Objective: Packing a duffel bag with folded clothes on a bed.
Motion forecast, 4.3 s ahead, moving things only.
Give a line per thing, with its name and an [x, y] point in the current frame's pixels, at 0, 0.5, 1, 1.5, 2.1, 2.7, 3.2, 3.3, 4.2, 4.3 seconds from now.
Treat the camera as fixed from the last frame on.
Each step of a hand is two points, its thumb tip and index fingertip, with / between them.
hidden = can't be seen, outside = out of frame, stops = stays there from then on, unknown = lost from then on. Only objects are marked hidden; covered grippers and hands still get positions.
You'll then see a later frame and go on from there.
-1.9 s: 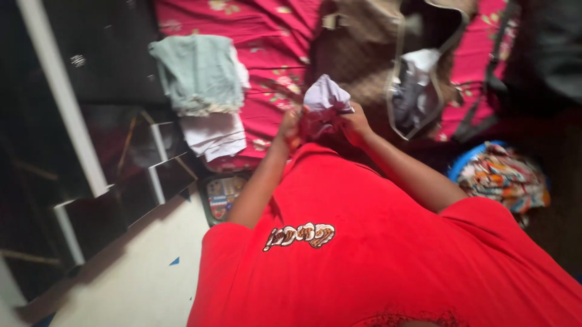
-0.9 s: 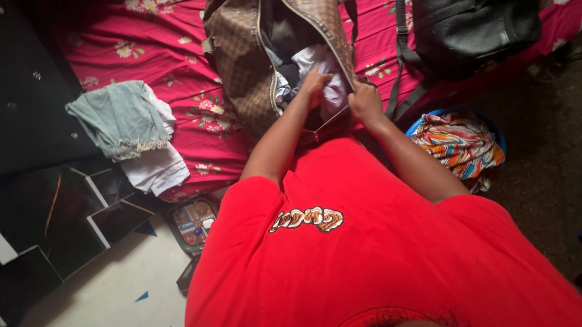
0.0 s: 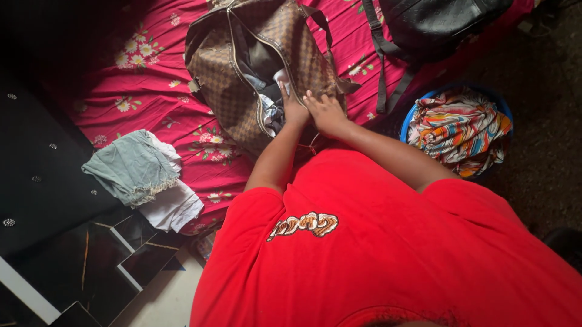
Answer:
brown checkered duffel bag: [264, 73] [260, 80] [276, 92] [272, 86] stops
plain white folded garment: [173, 207] [173, 207] [173, 207] [173, 207] [177, 204] [178, 207] [197, 187] [210, 181] [309, 107] [303, 102]
left hand: [311, 92]/[304, 78] [290, 129]/[275, 108] [298, 129]/[270, 113] [200, 202]/[198, 201] [160, 209]/[151, 220] [167, 219]/[169, 212] [174, 205]/[174, 186] [188, 200]/[192, 181] [304, 113]/[309, 114] [289, 102]/[288, 95]
right hand: [315, 117]/[305, 96] [301, 141]/[298, 108] [303, 138]/[294, 111] [211, 174]/[208, 170] [193, 193]/[192, 189] [180, 194]/[185, 184] [200, 176]/[200, 171] [215, 170]/[216, 168] [314, 88]/[303, 94] [309, 97]/[306, 91]

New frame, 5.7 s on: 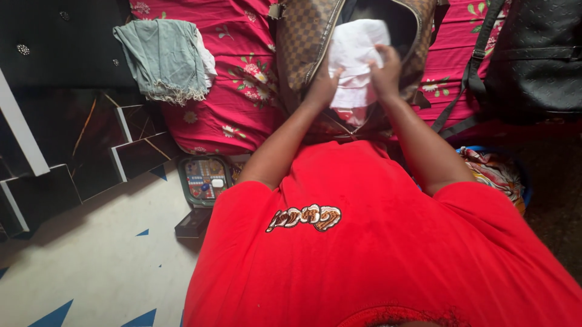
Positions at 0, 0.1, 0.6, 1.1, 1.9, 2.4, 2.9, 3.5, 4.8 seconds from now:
brown checkered duffel bag: [346, 59] [346, 59] [346, 59] [346, 59] [346, 59] [346, 59] [346, 59] [361, 50] [330, 37]
plain white folded garment: [356, 65] [371, 62] [379, 62] [383, 37] [392, 42] [404, 24] [394, 17] [370, 21] [370, 21]
frayed light denim shorts: [164, 60] [164, 60] [164, 60] [164, 60] [164, 60] [164, 60] [164, 60] [164, 60] [189, 59]
left hand: [343, 70]/[328, 40] [361, 79]/[352, 43] [378, 39]/[393, 14] [396, 46]/[394, 16] [390, 38]/[377, 4] [406, 76]/[411, 54] [355, 68]/[352, 47] [364, 64]/[358, 63] [183, 74]/[167, 69]
right hand: [371, 61]/[375, 45] [392, 55]/[399, 40] [381, 67]/[398, 36] [384, 38]/[382, 22] [392, 51]/[396, 25] [412, 64]/[419, 43] [383, 68]/[384, 44] [379, 42]/[383, 42] [240, 96]/[240, 89]

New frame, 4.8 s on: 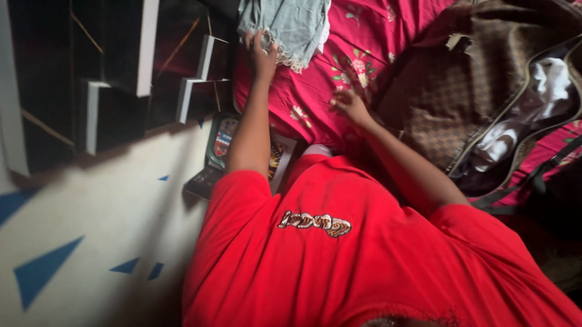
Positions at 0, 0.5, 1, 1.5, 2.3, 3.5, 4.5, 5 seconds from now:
brown checkered duffel bag: [482, 95] [482, 95] [482, 95] [482, 95] [482, 95] [461, 122] [468, 126] [453, 122]
frayed light denim shorts: [286, 27] [284, 11] [286, 48] [360, 97] [482, 161] [446, 96] [462, 115] [469, 119]
left hand: [276, 42]/[263, 28] [275, 21]/outside [294, 68]/[288, 62] [331, 113]/[340, 101] [442, 148]/[446, 118] [442, 98]/[438, 85] [433, 138]/[418, 142] [453, 141]/[433, 139]
right hand: [331, 102]/[332, 93] [311, 47]/[323, 24] [305, 82]/[313, 59] [386, 122]/[370, 104] [481, 173]/[490, 164] [470, 99]/[480, 81] [413, 142]/[438, 118] [441, 132]/[461, 118]

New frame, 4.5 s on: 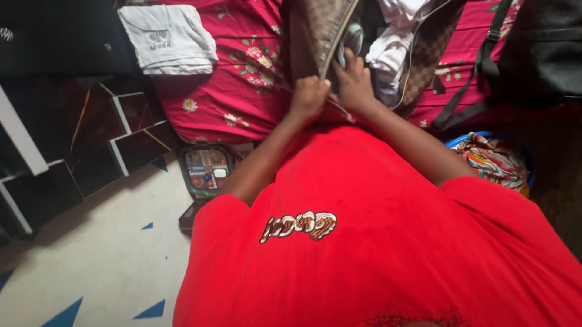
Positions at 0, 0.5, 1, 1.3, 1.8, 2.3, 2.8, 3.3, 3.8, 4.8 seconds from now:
brown checkered duffel bag: [364, 50] [365, 53] [370, 49] [386, 23] stops
frayed light denim shorts: [350, 44] [371, 42] [381, 57] stops
white garment with printed logo: [168, 40] [168, 40] [168, 40] [168, 40] [168, 40] [170, 39] [176, 35] [209, 83] [308, 92] [311, 94]
left hand: [328, 80]/[322, 91] [363, 71]/[350, 79] [361, 63]/[347, 70] [313, 82]/[316, 72] [204, 78]/[211, 78] [174, 43]/[187, 50] [177, 43]/[180, 42] [206, 96]/[215, 80] [284, 92]/[297, 79] [274, 87]/[277, 73]
right hand: [326, 92]/[332, 59] [353, 69]/[364, 45] [358, 76]/[360, 57] [305, 84]/[300, 80] [246, 58]/[244, 58] [238, 67]/[238, 67] [252, 71]/[251, 73] [236, 58]/[233, 66] [343, 89]/[338, 75] [394, 82]/[391, 75]

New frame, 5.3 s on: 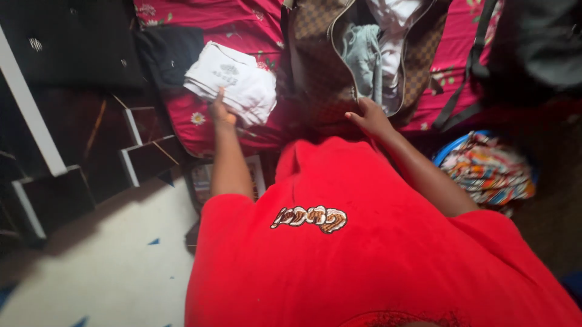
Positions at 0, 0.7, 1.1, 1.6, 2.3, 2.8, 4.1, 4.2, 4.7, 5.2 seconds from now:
brown checkered duffel bag: [364, 55] [362, 53] [356, 57] [364, 52] [363, 60] [369, 71] [357, 73] [354, 71] [356, 70] [358, 74]
left hand: [222, 87]/[221, 83] [367, 81]/[330, 61] [346, 75]/[331, 76] [357, 67]/[351, 71] [366, 99]/[358, 89] [348, 129]/[346, 141] [358, 135]/[364, 142] [359, 132]/[361, 141] [365, 128]/[370, 138] [360, 133]/[365, 144]
right hand: [348, 113]/[360, 108] [387, 90]/[404, 90] [396, 75]/[405, 73] [379, 79]/[379, 78] [374, 101]/[379, 96] [388, 118]/[394, 112] [367, 143]/[372, 137] [366, 143]/[370, 138] [369, 139]/[372, 142] [365, 139]/[367, 148]

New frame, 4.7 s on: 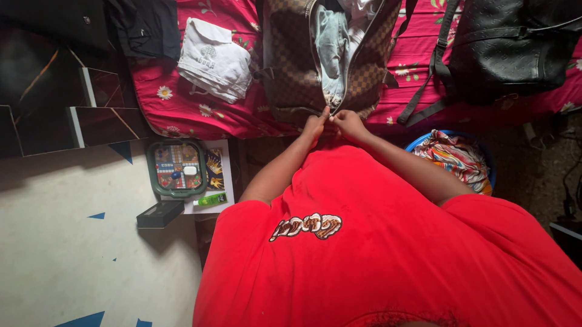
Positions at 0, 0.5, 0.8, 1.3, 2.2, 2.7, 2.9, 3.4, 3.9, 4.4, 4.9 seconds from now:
brown checkered duffel bag: [326, 55] [327, 58] [329, 65] [330, 64] [331, 47] [333, 37] [333, 38] [342, 30] stops
white garment with printed logo: [215, 60] [215, 60] [215, 60] [215, 60] [215, 60] [215, 60] [215, 60] [215, 60] [221, 55] [224, 64] [206, 69]
left hand: [328, 107]/[333, 120] [324, 113]/[328, 126] [325, 119]/[332, 121] [327, 121]/[334, 132] [322, 126]/[325, 139] [326, 122]/[324, 133] [326, 123]/[322, 138] [316, 131]/[305, 141] [215, 74]/[206, 80] [199, 61]/[194, 66] [178, 69]/[181, 62]
right hand: [331, 118]/[334, 122] [327, 118]/[328, 127] [331, 111]/[330, 118] [340, 48]/[338, 52] outside outside outside outside [239, 38]/[237, 29] [229, 54]/[237, 53] [191, 55]/[189, 38]

